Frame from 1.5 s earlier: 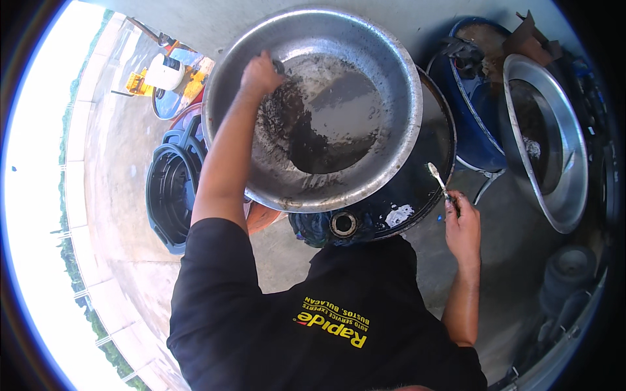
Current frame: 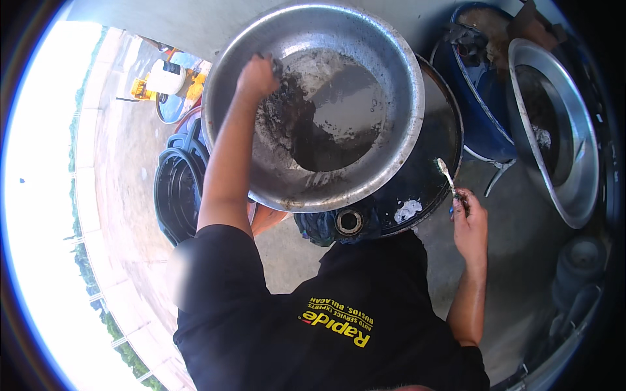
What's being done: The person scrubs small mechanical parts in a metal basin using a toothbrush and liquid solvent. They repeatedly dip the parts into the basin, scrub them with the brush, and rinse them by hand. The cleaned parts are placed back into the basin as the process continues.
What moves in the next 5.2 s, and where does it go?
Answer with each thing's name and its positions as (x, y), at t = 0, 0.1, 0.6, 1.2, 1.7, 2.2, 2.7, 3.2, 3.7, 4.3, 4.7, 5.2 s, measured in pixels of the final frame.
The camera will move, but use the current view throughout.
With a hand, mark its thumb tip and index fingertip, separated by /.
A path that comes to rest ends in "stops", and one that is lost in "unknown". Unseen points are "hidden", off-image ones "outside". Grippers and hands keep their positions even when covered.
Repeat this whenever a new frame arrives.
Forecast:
small metal roller bearing: (275, 68) (284, 85) (275, 62) (281, 67) (256, 50) (280, 68) (283, 83) (274, 64) (277, 65) (284, 81) (279, 79) (259, 85)
left hand: (273, 78)/(270, 63) (275, 88)/(274, 73) (275, 73)/(272, 59) (282, 80)/(279, 70) (251, 47)/(258, 47) (279, 78)/(271, 63) (281, 84)/(275, 77) (280, 76)/(274, 72) (286, 76)/(276, 73) (281, 81)/(275, 78) (279, 85)/(276, 82) (237, 81)/(250, 81)

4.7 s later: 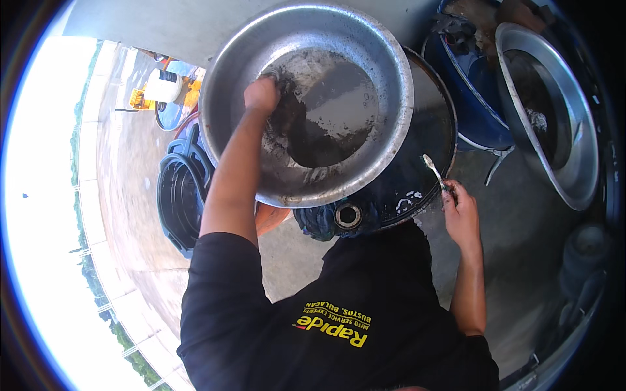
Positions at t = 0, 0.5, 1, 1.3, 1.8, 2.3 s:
white toothbrush: (438, 176) (445, 176) (427, 148) (413, 147) (434, 145) (449, 144)
small metal roller bearing: (275, 82) (255, 89) (280, 142) (285, 158) (277, 145) (273, 154)
left hand: (275, 88)/(272, 86) (233, 85)/(245, 85) (252, 136)/(266, 132) (258, 165)/(274, 147) (281, 154)/(289, 149) (274, 161)/(282, 159)
right hand: (446, 192)/(444, 185) (452, 190)/(449, 183) (434, 164)/(433, 153) (424, 166)/(422, 155) (441, 165)/(444, 155) (451, 161)/(455, 155)

